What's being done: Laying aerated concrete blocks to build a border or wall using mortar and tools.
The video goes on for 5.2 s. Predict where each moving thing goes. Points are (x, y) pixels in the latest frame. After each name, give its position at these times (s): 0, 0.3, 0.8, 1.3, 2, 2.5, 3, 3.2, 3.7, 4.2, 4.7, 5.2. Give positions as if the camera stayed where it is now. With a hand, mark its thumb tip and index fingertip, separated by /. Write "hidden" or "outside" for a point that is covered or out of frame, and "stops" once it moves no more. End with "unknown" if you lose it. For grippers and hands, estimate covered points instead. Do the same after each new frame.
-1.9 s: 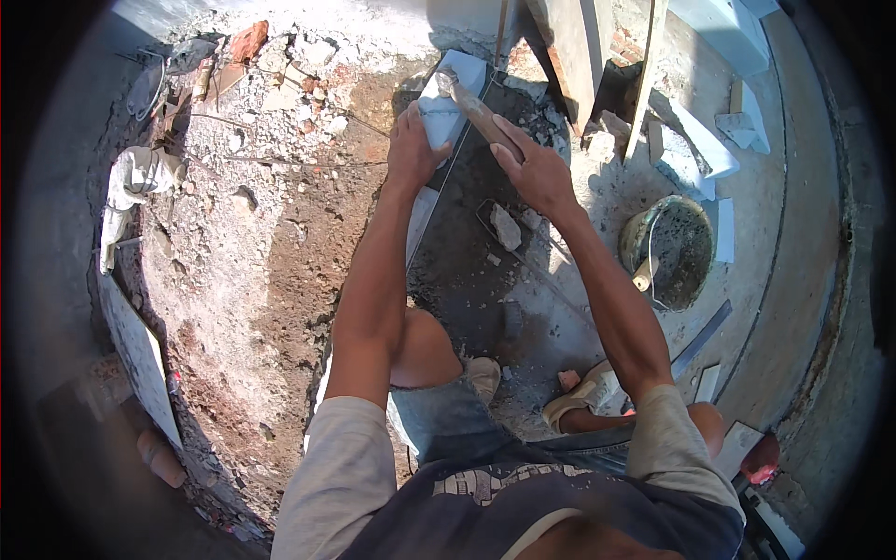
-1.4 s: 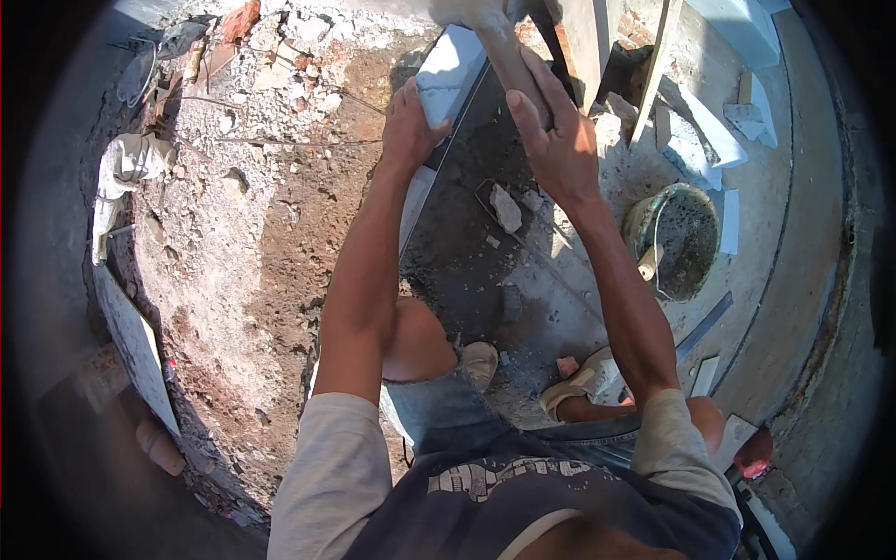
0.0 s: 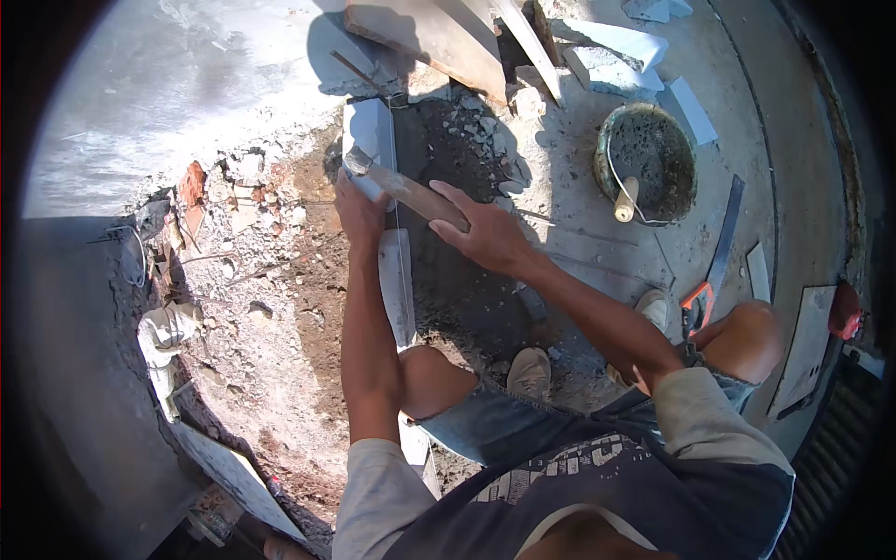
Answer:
wooden-handled hammer: (403, 190) (512, 266) (358, 130) (396, 131) (398, 139) (369, 107) (394, 140) (398, 140) (396, 181) (397, 157) (389, 150) (363, 127)
left hand: (390, 185)/(343, 164) (358, 163)/(334, 157) (348, 163)/(345, 169) (363, 151)/(355, 164) (364, 153)/(358, 165) (359, 153)/(352, 163) (326, 180)/(313, 187) (374, 193)/(345, 181) (380, 194)/(356, 183) (381, 194)/(350, 184) (382, 167)/(350, 154) (385, 168)/(356, 156)
right hand: (437, 225)/(442, 183) (520, 312)/(536, 288) (411, 187)/(409, 126) (420, 147)/(413, 105) (432, 169)/(419, 129) (402, 149)/(391, 98) (426, 163)/(412, 123) (422, 163)/(408, 122) (435, 207)/(420, 165) (430, 201)/(424, 154) (419, 191)/(407, 152) (397, 165)/(383, 117)

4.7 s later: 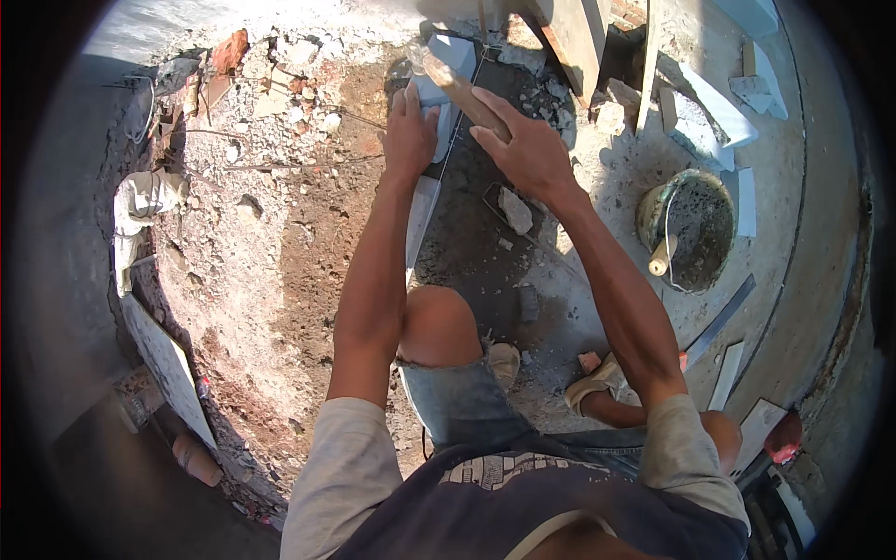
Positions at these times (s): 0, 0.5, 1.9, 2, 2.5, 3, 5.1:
wooden-handled hammer: (462, 95) (455, 60) (552, 285) (555, 287) (534, 287) (527, 293) (472, 76)
left hand: (439, 107)/(410, 80) (440, 109)/(415, 84) (431, 49)/(417, 53) (433, 57)/(406, 46) (430, 62)/(413, 45) (420, 58)/(392, 39) (392, 91)/(393, 100)
right hand: (475, 150)/(480, 105) (471, 116)/(479, 60) (547, 312)/(577, 289) (547, 326)/(576, 307) (545, 336)/(554, 307) (537, 331)/(550, 306) (458, 125)/(458, 65)

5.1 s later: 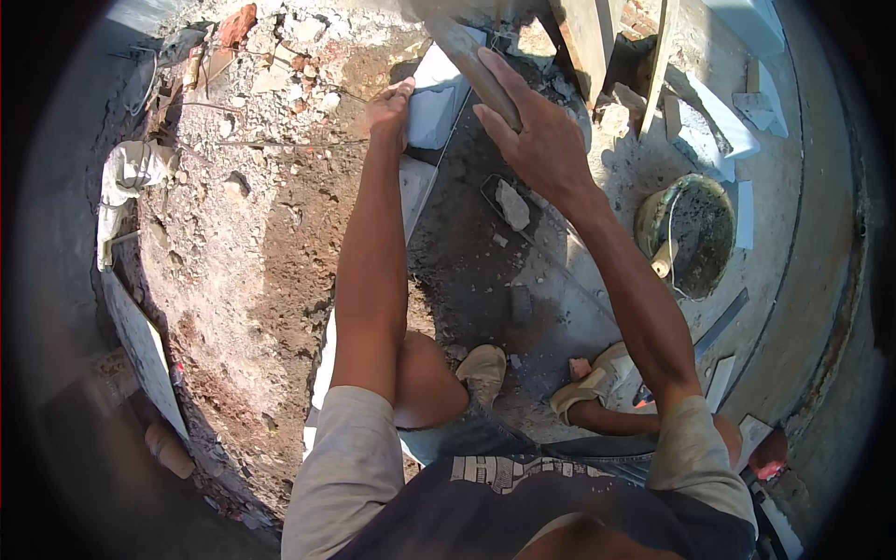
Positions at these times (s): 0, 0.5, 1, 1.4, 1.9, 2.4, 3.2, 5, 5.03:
wooden-handled hammer: (465, 56) (478, 82) (438, 71) (436, 51) (564, 293) (555, 313) stops
mortar bucket: (686, 235) (686, 235) (686, 235) (686, 235) (686, 235) (686, 235) (674, 228) (603, 231) (606, 234)
left hand: (377, 78)/(378, 88) (404, 80)/(401, 92) (392, 83)/(382, 93) (383, 83)/(378, 93) (417, 61)/(400, 55) (429, 40)/(401, 23) (455, 80)/(430, 48) (611, 341)/(628, 307) (611, 343)/(629, 306)
right hand: (447, 105)/(452, 43) (493, 122)/(501, 71) (463, 128)/(465, 76) (454, 120)/(461, 65) (558, 325)/(577, 294) (660, 233)/(666, 225) (658, 247)/(657, 238) (616, 239)/(612, 234) (617, 232)/(614, 230)

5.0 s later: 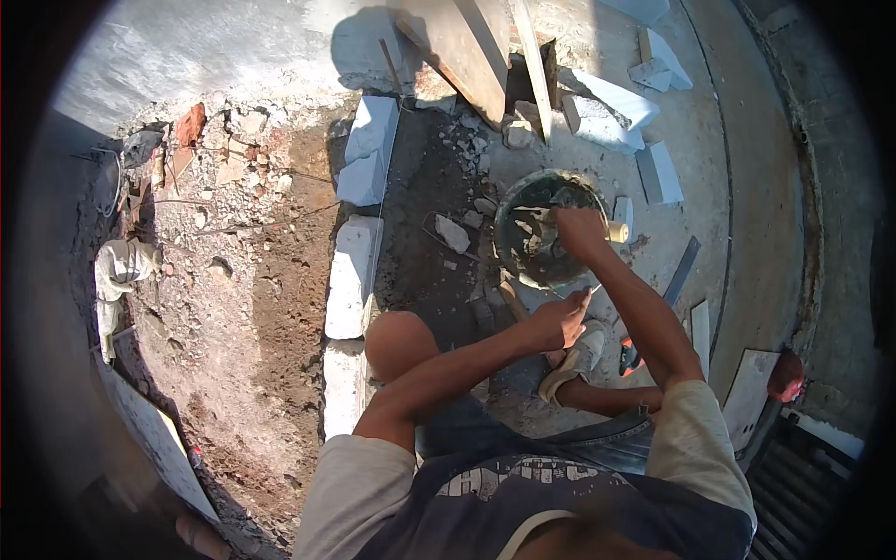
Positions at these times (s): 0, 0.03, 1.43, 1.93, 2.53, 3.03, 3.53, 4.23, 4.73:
mortar bucket: (549, 230) (551, 230) (577, 220) (566, 213) (557, 226) stops
wooden-handled trowel: (606, 230) (606, 230) (606, 230) (570, 246) (446, 197) (439, 192) (434, 186) (463, 197) (441, 193)
left hand: (583, 321)/(589, 288) (583, 322)/(589, 286) (595, 279)/(580, 279) (512, 206)/(508, 206) (301, 179)/(279, 164) (225, 269)/(231, 236) (289, 184)/(303, 181) (342, 171)/(352, 173) (334, 170)/(349, 175)
right hand: (564, 233)/(561, 230) (563, 227)/(561, 226) (662, 258)/(678, 229) (569, 276)/(579, 245) (471, 228)/(475, 219) (435, 208)/(440, 184) (440, 235)/(453, 205) (458, 209)/(470, 185) (435, 232)/(443, 217)

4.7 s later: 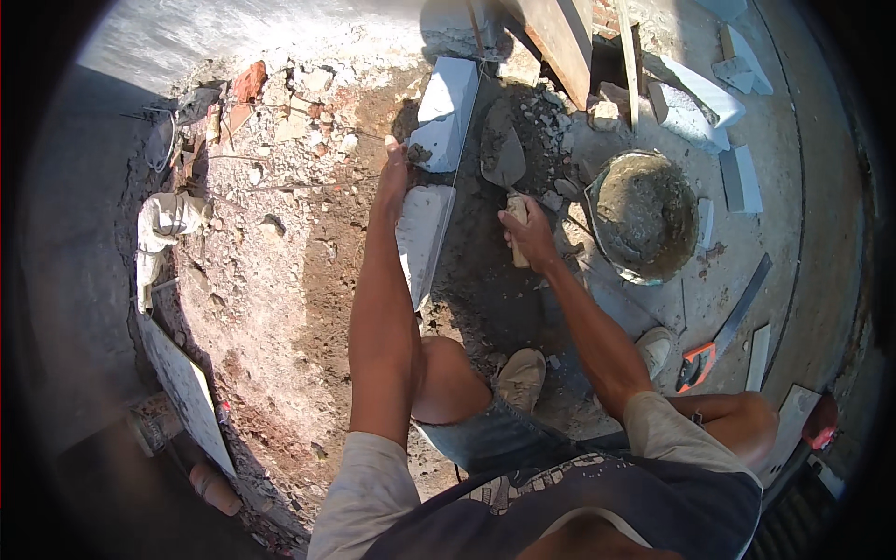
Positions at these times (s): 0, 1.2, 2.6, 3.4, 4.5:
wooden-handled trowel: (507, 171) (443, 189) (524, 145) (462, 169) (521, 192)
left hand: (389, 139)/(406, 147) (355, 158)/(387, 157) (389, 138)/(405, 138) (373, 139)/(401, 143) (407, 140)/(408, 144)
right hand: (497, 213)/(506, 198) (485, 248)/(478, 217) (513, 153)/(527, 148) (485, 242)/(504, 208) (520, 214)/(514, 220)

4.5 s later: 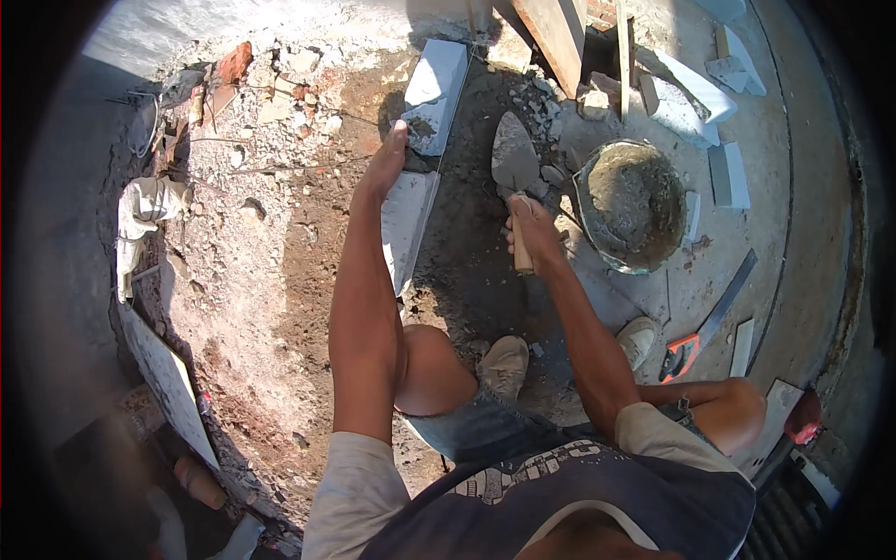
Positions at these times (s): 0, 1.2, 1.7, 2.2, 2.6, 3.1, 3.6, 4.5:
wooden-handled hammer: (575, 289) (575, 289) (575, 289) (575, 289) (575, 289) (575, 289) (575, 289) (579, 311)
mortar bucket: (631, 204) (631, 204) (631, 204) (631, 204) (631, 204) (636, 204) (624, 208) (591, 252)
wooden-handled trowel: (517, 175) (461, 196) (507, 138) (442, 203) (553, 259) (609, 207) (593, 229) (570, 219)
left hand: (401, 118)/(402, 123) (420, 134)/(403, 119) (409, 103)/(388, 92) (421, 102)/(410, 90) (448, 94)/(427, 75) (563, 160)/(575, 164) (553, 167)/(559, 178) (487, 239)/(503, 237)
right hand: (514, 197)/(507, 203) (473, 186)/(463, 205) (524, 130)/(509, 145) (462, 184)/(459, 202) (588, 306)/(585, 286) (651, 231)/(648, 220) (627, 267)/(625, 269) (611, 329)/(625, 305)

